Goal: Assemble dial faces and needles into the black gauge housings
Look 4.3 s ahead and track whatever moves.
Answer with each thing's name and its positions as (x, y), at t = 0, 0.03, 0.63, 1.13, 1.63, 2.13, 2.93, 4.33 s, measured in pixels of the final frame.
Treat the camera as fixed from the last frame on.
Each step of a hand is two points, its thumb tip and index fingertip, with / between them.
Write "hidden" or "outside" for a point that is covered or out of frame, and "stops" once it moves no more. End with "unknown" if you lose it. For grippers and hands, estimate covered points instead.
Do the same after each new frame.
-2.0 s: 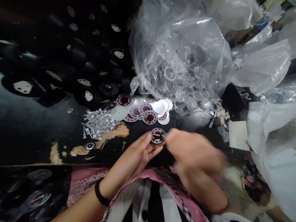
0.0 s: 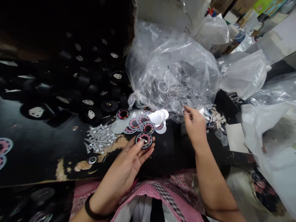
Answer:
black gauge with dial and needle: (144, 141) (145, 140) (145, 148) hidden hidden hidden hidden hidden
clear plastic gauge cover: (186, 107) (187, 107) (145, 145) hidden hidden hidden hidden hidden
black gauge housing: hidden hidden hidden hidden (73, 123) (120, 144) (137, 140) (92, 154)
red and black dial face: hidden hidden hidden (142, 128) (148, 128) (153, 123) (139, 140) (91, 153)
left hand: (143, 137)/(147, 136) (142, 136)/(147, 135) (152, 146)/(151, 134) (41, 196)/(27, 176) (79, 118)/(62, 103) (110, 140)/(124, 136) (134, 142)/(136, 131) (92, 153)/(93, 148)
right hand: (183, 113)/(181, 107) (185, 113)/(182, 107) (149, 127)/(150, 140) (123, 141)/(122, 145) (149, 132)/(148, 127) (155, 120)/(150, 118) (140, 133)/(144, 134) (118, 135)/(122, 134)

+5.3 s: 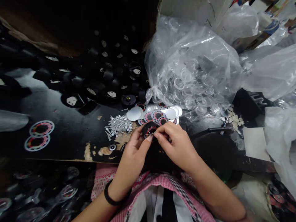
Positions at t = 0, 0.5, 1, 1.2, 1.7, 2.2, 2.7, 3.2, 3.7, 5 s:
dark metal-tipped hand tool: (213, 130) (213, 130) (196, 131) (212, 128) (197, 133) (172, 140) (216, 126) (197, 121) hidden (192, 122)
black gauge housing: (149, 131) (147, 135) (149, 137) (168, 141) (167, 139) (168, 140) (168, 135) (161, 132) (163, 136) hidden
red and black dial face: (150, 132) (149, 138) (149, 136) (168, 140) (167, 139) (168, 140) (168, 135) (161, 132) (163, 136) hidden
white gauge needle: (152, 134) (149, 141) (150, 136) (168, 140) (167, 140) (166, 139) (168, 135) (165, 135) (163, 136) hidden
left hand: (152, 134)/(150, 125) (150, 141)/(147, 133) (153, 134)/(152, 131) (161, 136)/(170, 138) (168, 137)/(170, 136) (166, 136)/(170, 135) (163, 130)/(165, 128) (160, 131)/(160, 129) (166, 132)/(166, 131) unknown
right hand: (155, 134)/(156, 138) (154, 139)/(159, 147) (204, 125)/(201, 131) (227, 122)/(223, 119) (177, 138)/(172, 148) (183, 136)/(178, 145) (220, 122)/(216, 118) (165, 131)/(164, 134) (187, 101)/(191, 100) (192, 124)/(192, 120)

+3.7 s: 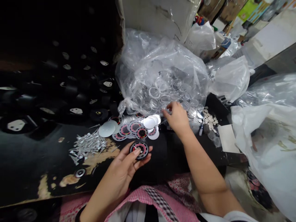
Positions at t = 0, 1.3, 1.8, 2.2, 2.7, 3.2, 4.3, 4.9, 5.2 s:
dark metal-tipped hand tool: hidden (173, 128) (188, 124) stops
black gauge housing: (99, 115) (99, 115) (97, 115) (92, 122) (116, 153) (122, 153) (128, 147) (75, 153) (71, 164)
red and black dial face: hidden hidden hidden hidden (153, 123) (151, 121) (128, 148) (71, 153) (67, 164)
right hand: (165, 109)/(168, 108) (172, 131)/(172, 127) (191, 123)/(194, 120) (193, 124)/(198, 117) (150, 125)/(150, 120) (154, 120)/(153, 119) (127, 142)/(131, 141) (108, 144)/(111, 142) (114, 148)/(117, 146)

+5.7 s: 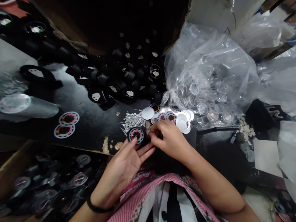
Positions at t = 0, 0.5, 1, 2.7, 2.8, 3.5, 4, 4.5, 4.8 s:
black gauge housing: (136, 136) (145, 129) (160, 129) (182, 138) (181, 138) (177, 134) (175, 132) (170, 129) (167, 130)
red and black dial face: (136, 136) (145, 130) (161, 131) (182, 138) (181, 137) (177, 133) (175, 132) (170, 129) (167, 130)
white gauge needle: hidden (161, 132) (162, 133) (181, 137) (181, 137) (177, 133) hidden hidden hidden
left hand: (137, 136)/(139, 132) (150, 129)/(148, 122) (164, 134)/(161, 125) (178, 135)/(181, 136) (180, 137)/(182, 136) (173, 128)/(177, 129) (177, 128)/(175, 128) (167, 128)/(173, 127) (168, 127)/(170, 128)
right hand: (151, 133)/(151, 133) (163, 132)/(164, 136) (166, 133)/(167, 138) unknown

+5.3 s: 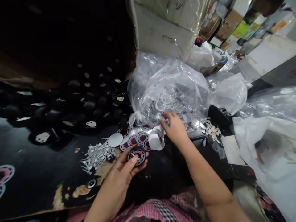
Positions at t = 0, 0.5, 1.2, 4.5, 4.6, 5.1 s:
clear plastic gauge cover: (161, 117) (164, 119) (178, 118) hidden hidden hidden
left hand: (136, 153)/(137, 148) (138, 150)/(140, 147) (139, 149)/(142, 145) (104, 73)/(102, 70) (103, 76)/(101, 73) (97, 82)/(93, 77)
right hand: (159, 123)/(158, 119) (163, 124)/(162, 122) (177, 117)/(175, 115) unknown

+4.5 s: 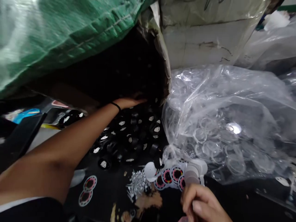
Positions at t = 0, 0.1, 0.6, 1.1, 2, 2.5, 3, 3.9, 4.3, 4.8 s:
black gauge housing: hidden hidden hidden (164, 169) (165, 214) (154, 196) (144, 186) (159, 213) outside outside
red and black dial face: hidden (194, 180) hidden hidden (197, 185) (193, 199) (195, 197) outside outside outside
left hand: (145, 99)/(144, 96) (144, 102)/(143, 99) (139, 114)/(137, 108) (171, 176)/(163, 160) (157, 209)/(163, 195) (150, 197)/(154, 186) (141, 194)/(143, 177) (153, 205)/(163, 194) outside/(169, 203) outside/(170, 203)

